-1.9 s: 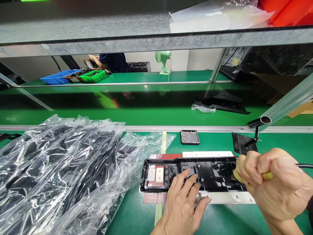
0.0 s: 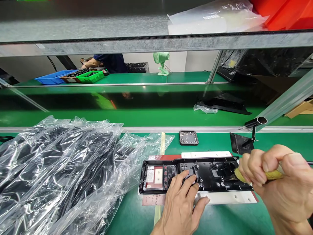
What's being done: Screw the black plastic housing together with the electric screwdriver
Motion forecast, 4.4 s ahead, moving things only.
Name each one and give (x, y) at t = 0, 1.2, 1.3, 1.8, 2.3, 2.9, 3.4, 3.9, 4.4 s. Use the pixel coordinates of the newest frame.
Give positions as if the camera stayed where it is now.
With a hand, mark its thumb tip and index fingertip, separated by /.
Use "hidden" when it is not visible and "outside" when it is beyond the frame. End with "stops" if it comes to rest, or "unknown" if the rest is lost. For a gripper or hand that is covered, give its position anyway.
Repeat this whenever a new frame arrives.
corded electric screwdriver with yellow grip: (264, 175) (258, 174) (259, 174) (264, 168) (289, 172) (260, 154) (250, 151) (252, 151) (249, 153)
left hand: (205, 198)/(201, 185) (205, 198)/(201, 185) (205, 198)/(202, 185) (201, 196)/(200, 187) (200, 196)/(200, 187) (201, 196)/(200, 186) (202, 195)/(199, 186) (199, 194)/(199, 187) (197, 194)/(198, 186)
right hand: (282, 149)/(271, 171) (272, 152)/(264, 173) (273, 151)/(265, 173) (260, 157)/(263, 176) (290, 148)/(289, 174) (263, 131)/(260, 155) (249, 130)/(249, 152) (248, 131)/(249, 152) (242, 134)/(243, 155)

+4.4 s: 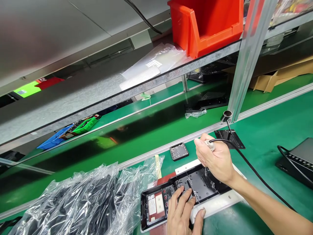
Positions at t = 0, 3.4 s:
right hand: (195, 142)/(207, 158) (200, 137)/(206, 156)

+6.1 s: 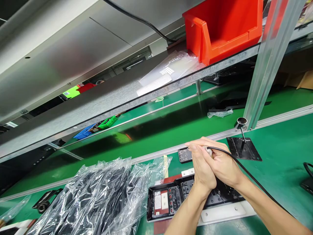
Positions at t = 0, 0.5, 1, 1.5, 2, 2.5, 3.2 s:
right hand: (197, 146)/(188, 147) (197, 144)/(195, 155) (197, 144)/(200, 157) (196, 146)/(195, 157) (196, 146)/(196, 156) stops

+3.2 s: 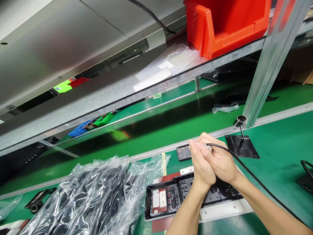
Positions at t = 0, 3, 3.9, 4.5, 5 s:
right hand: (198, 144)/(198, 155) (281, 117)/(235, 128) (198, 142)/(197, 155) (198, 143)/(199, 155) (198, 143)/(200, 156)

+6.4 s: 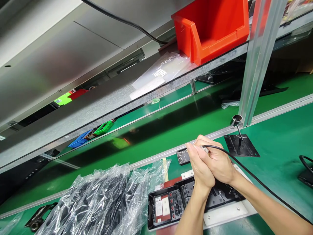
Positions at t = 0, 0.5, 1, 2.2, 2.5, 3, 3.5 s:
right hand: (195, 147)/(199, 159) (195, 147)/(198, 159) (195, 147)/(197, 159) (195, 148)/(197, 159) (195, 148)/(196, 159) (195, 148)/(196, 159) (196, 147)/(192, 156)

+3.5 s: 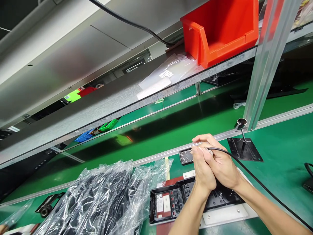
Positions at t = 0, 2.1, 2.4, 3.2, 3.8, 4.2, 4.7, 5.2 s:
right hand: (199, 148)/(195, 157) (202, 147)/(209, 165) (205, 146)/(213, 164) (203, 146)/(212, 162) stops

